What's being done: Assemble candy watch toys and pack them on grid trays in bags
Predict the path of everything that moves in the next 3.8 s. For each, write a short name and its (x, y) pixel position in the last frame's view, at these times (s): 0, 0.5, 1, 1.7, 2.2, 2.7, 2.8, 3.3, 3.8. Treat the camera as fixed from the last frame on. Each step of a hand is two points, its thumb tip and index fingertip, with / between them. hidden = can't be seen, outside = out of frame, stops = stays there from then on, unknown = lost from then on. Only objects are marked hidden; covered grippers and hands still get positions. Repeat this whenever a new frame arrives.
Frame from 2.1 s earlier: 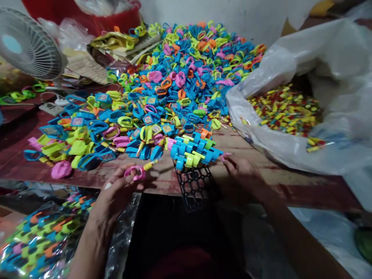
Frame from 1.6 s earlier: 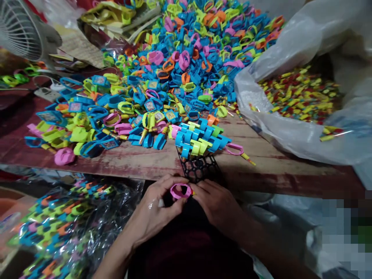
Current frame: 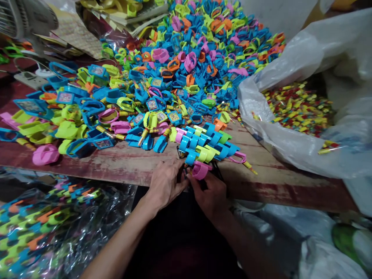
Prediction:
pink candy watch toy: (201, 170) (196, 170) (194, 170) (194, 170) (200, 159) stops
black grid tray with toy watches: (201, 157) (200, 158) (200, 157) (200, 158) (204, 157) (205, 155) stops
left hand: (184, 176)/(188, 165) (182, 177)/(187, 169) (186, 164)/(184, 173) (177, 164)/(180, 163) (184, 154)/(179, 136) (188, 153)/(193, 130) (190, 155)/(201, 136) (196, 152)/(203, 138) (200, 153)/(204, 139)
right hand: (192, 174)/(190, 170) (191, 174)/(188, 169) (192, 174)/(188, 170) (193, 174)/(190, 169) (191, 169)/(190, 156) (195, 164)/(194, 151) (196, 164)/(198, 148) (198, 164)/(209, 143) (198, 164)/(208, 140)

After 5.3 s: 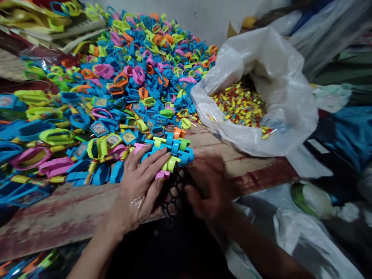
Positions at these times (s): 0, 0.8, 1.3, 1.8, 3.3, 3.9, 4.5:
pink candy watch toy: hidden (197, 185) (177, 188) (172, 185) (167, 181) stops
lime green candy watch toy: hidden hidden hidden hidden hidden (228, 145) (194, 175)
left hand: (163, 175)/(172, 154) (164, 181)/(172, 160) (163, 185)/(168, 164) (175, 188)/(168, 165) (168, 177)/(168, 167) (169, 182)/(171, 163) (172, 183)/(171, 164)
right hand: (192, 179)/(195, 160) (180, 189)/(175, 184) (173, 188)/(167, 184) (173, 189)/(164, 183) (139, 117)/(137, 119) (210, 155)/(208, 156) (184, 179)/(183, 178)

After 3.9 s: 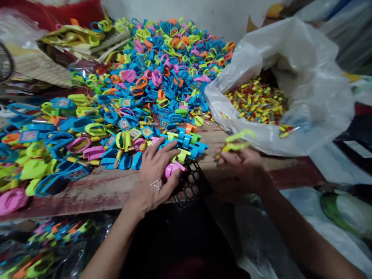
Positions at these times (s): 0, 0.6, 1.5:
lime green candy watch toy: (238, 141) (204, 169) (189, 172)
right hand: (219, 150)/(218, 152) (194, 171)/(193, 170) (192, 173)/(189, 177)

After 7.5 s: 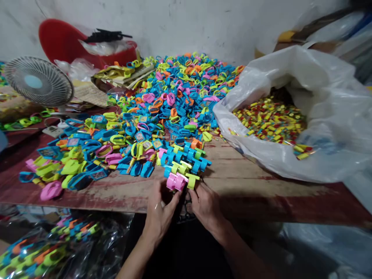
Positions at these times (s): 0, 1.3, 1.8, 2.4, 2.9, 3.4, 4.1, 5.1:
pink candy watch toy: (180, 183) (180, 183) (180, 183) (180, 183) (188, 181) (199, 169) (210, 158) (210, 158)
lime green candy watch toy: (192, 181) (198, 185) (195, 185) (188, 195) (186, 200) (197, 186) (211, 169) (214, 164)
left hand: (182, 191)/(174, 180) (183, 186)/(186, 187) (180, 190)/(183, 190) (180, 189)/(183, 186) (177, 189)/(184, 185) (177, 193)/(176, 187) (177, 174)/(184, 162) (139, 157)/(136, 155)
right hand: (192, 187)/(188, 186) (193, 188)/(188, 187) (191, 187)/(187, 190) (195, 194)/(189, 187) (187, 191)/(179, 189) unknown

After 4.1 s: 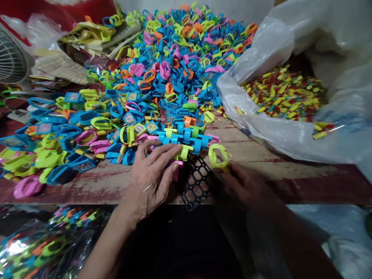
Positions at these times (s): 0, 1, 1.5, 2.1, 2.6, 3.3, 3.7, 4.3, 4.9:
lime green candy watch toy: (218, 156) (219, 149) (209, 158) (209, 158) (209, 158) (209, 158) (209, 158) (209, 158) (214, 155)
blue candy watch toy: hidden hidden hidden (224, 164) (196, 166) (193, 172) (191, 172) (185, 166) (183, 167)
left hand: (177, 165)/(185, 149) (128, 144)/(125, 142) (143, 149)/(143, 148) (181, 158)/(190, 144) (176, 160)/(189, 144) (175, 163)/(190, 145) (175, 165)/(190, 146) (187, 170)/(191, 146) (187, 168)/(193, 147)
right hand: (223, 172)/(220, 173) (221, 159)/(221, 164) (206, 126)/(202, 127) (205, 173)/(202, 174) (187, 173)/(187, 175) (188, 175)/(186, 180) (189, 175)/(187, 179) (185, 175)/(180, 176) (224, 165)/(222, 166)

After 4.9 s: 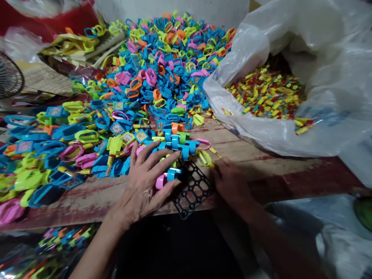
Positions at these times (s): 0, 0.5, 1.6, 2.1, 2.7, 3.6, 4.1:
pink candy watch toy: (203, 144) (203, 144) (203, 144) (203, 144) (225, 153) (198, 166) (186, 163)
lime green candy watch toy: (205, 158) (219, 152) (186, 172) stops
left hand: (176, 177)/(180, 154) (175, 178)/(179, 156) (176, 179)/(180, 156) (186, 174)/(181, 156) (184, 174)/(184, 154) (200, 173)/(193, 141) (190, 163)/(179, 139)
right hand: (215, 168)/(214, 168) (218, 167)/(220, 169) (189, 178)/(184, 179) (189, 177)/(184, 176) (211, 164)/(212, 167) (195, 175)/(187, 170) (193, 173)/(191, 169)

